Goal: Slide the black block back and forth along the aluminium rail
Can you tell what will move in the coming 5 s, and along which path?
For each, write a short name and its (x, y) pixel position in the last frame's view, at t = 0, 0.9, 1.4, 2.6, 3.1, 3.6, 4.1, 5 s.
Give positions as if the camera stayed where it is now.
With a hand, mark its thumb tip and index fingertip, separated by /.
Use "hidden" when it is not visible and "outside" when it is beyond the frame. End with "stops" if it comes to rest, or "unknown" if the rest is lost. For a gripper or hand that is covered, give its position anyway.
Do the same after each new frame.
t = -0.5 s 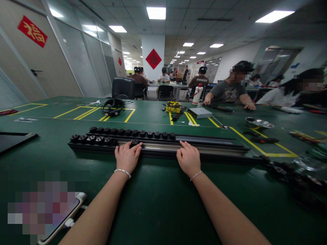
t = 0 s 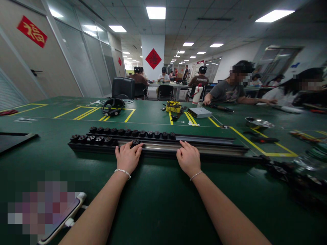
left hand: (140, 148)/(141, 144) (142, 149)/(142, 144) (143, 150)/(142, 144) (143, 150)/(143, 144) (144, 150)/(143, 144) (144, 150)/(143, 144) (144, 150)/(144, 144) (146, 152)/(146, 144)

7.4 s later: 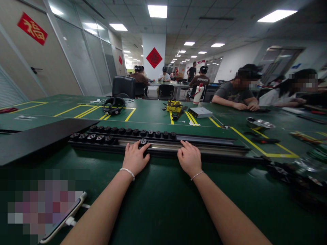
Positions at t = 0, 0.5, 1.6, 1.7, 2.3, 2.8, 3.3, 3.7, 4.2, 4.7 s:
left hand: (148, 154)/(149, 143) (148, 154)/(149, 144) (149, 152)/(140, 138) (148, 152)/(140, 139) (147, 152)/(141, 142) (147, 152)/(142, 142) stops

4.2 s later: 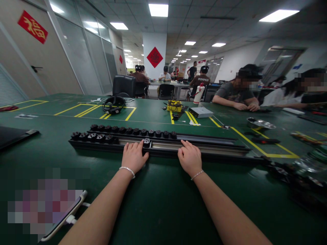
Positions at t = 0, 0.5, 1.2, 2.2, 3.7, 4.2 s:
black sliding block: (147, 143) (148, 143) (149, 143) (151, 143) (153, 143) (154, 143)
left hand: (147, 152)/(143, 141) (148, 152)/(144, 140) (148, 152)/(145, 140) (149, 153)/(146, 141) (154, 151)/(150, 141) (155, 152)/(150, 141)

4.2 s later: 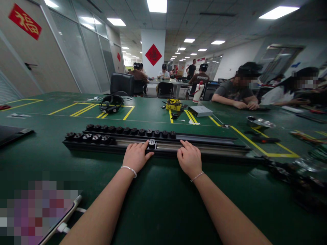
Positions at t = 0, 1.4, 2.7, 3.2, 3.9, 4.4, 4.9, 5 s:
black sliding block: (152, 144) (154, 144) (156, 144) (156, 144) (158, 145) stops
left hand: (153, 152)/(148, 141) (155, 152)/(150, 142) (155, 152)/(152, 141) (155, 152)/(152, 141) (154, 153)/(153, 144) stops
right hand: (180, 150)/(178, 153) (180, 150)/(178, 154) (180, 150)/(178, 153) (174, 153)/(170, 147) (168, 159)/(164, 148) stops

